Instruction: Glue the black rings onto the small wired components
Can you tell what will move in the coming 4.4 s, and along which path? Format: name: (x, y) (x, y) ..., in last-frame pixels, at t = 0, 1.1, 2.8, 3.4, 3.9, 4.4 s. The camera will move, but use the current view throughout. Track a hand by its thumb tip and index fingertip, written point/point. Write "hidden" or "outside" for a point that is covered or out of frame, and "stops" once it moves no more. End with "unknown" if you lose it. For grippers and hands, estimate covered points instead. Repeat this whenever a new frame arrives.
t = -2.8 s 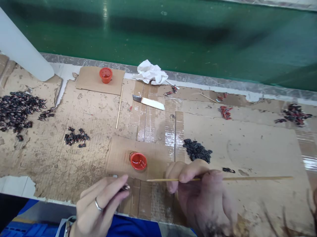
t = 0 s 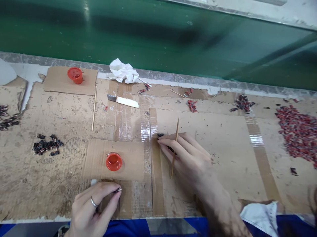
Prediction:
long wooden skewer: (175, 149) (168, 201) hidden hidden (155, 176) (176, 162)
small dark wired component: (117, 191) (135, 203) hidden (186, 156) stops
small dark wired component: hidden hidden (55, 153) (59, 166) (62, 167) (102, 195)
left hand: (110, 194)/(121, 190) (140, 207)/(134, 208) (54, 157)/(50, 150) (55, 170)/(58, 167) (59, 174)/(60, 168) (97, 200)/(102, 192)
right hand: (163, 143)/(159, 146) (138, 206)/(145, 210) unknown

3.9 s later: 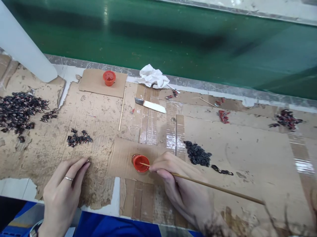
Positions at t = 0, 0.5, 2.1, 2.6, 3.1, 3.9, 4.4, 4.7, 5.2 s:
long wooden skewer: (202, 184) (223, 172) (228, 167) (219, 168) (203, 205) (191, 208) (192, 210) (204, 212) (214, 204)
small dark wired component: (89, 161) (130, 193) (148, 196) (147, 195) (163, 202) (159, 198) (161, 199) (168, 202) hidden
tiny black ring: hidden hidden hidden (191, 144) (166, 197) (160, 196) (161, 197) (169, 201) hidden
left hand: (86, 166)/(88, 161) (125, 197)/(130, 191) (141, 197)/(150, 196) (140, 197)/(150, 192) (153, 200)/(166, 202) (145, 208)/(161, 199) (150, 214)/(166, 204) (158, 207)/(167, 200) (89, 152)/(85, 147)
right hand: (160, 166)/(146, 174) (196, 167)/(174, 180) (197, 144)/(194, 147) (193, 151)/(191, 156) (169, 196)/(190, 219) (166, 201)/(180, 229) (171, 208)/(188, 232) (170, 205)/(190, 224) unknown

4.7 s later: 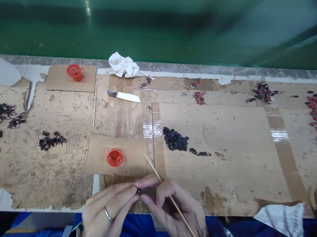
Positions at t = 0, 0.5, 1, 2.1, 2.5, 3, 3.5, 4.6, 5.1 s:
long wooden skewer: (170, 196) (173, 188) (176, 177) (175, 166) (171, 173) (188, 161) (204, 150) (169, 123) (192, 157)
small dark wired component: hidden hidden (64, 150) (110, 190) (119, 185) (118, 184) (123, 183) hidden hidden
left hand: (129, 197)/(137, 190) (60, 154)/(57, 149) (60, 152)/(63, 150) (98, 193)/(110, 188) (118, 187)/(125, 182) (116, 186)/(121, 183) (113, 187)/(120, 181) unknown

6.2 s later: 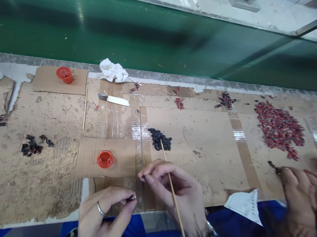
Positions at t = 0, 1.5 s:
long wooden skewer: (172, 188) (165, 185)
small dark wired component: (131, 197) (123, 199)
tiny black ring: (144, 177) (150, 169)
left hand: (121, 194)/(132, 197) (124, 202)/(127, 201)
right hand: (144, 174)/(150, 181) (154, 174)/(149, 173)

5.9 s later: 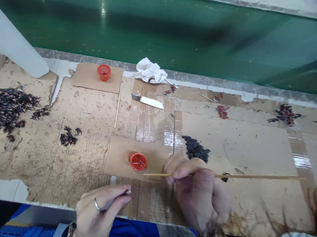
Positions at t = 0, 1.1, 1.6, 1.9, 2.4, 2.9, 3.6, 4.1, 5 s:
long wooden skewer: (223, 176) hidden (218, 203) (279, 212) (213, 144) (229, 187) (211, 190) (206, 190) (213, 224)
small dark wired component: (127, 192) (141, 188) (142, 192) (144, 196) (143, 193) (152, 198) (159, 205) (153, 202) (164, 210)
tiny black ring: hidden hidden hidden hidden hidden (186, 161) (186, 174) (177, 171) (172, 207)
left hand: (123, 194)/(129, 189) (141, 189)/(139, 187) (139, 192)/(140, 191) (134, 197)/(140, 195) (135, 196)/(141, 193) (147, 198)/(153, 197) (158, 205)/(161, 205) (152, 209)/(154, 203) (167, 211)/(167, 212)

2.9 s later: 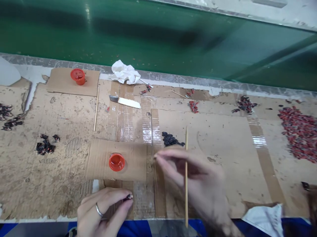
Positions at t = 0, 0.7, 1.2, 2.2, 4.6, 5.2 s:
long wooden skewer: (187, 176) (182, 180) (178, 182) (177, 212) hidden (173, 174)
small dark wired component: (129, 197) (133, 202) (128, 201) (138, 206) (195, 158) hidden
small dark wired component: hidden hidden hidden hidden (55, 147) (60, 157)
tiny black ring: (155, 157) (162, 169) (155, 167) (144, 203) hidden hidden
left hand: (123, 197)/(130, 195) (132, 203)/(135, 202) (125, 208)/(129, 201) (139, 207)/(140, 208) (48, 154)/(52, 146) (50, 163)/(54, 156)
right hand: (155, 159)/(154, 161) (167, 168)/(161, 168) (161, 171)/(157, 173) (146, 199)/(147, 205) unknown

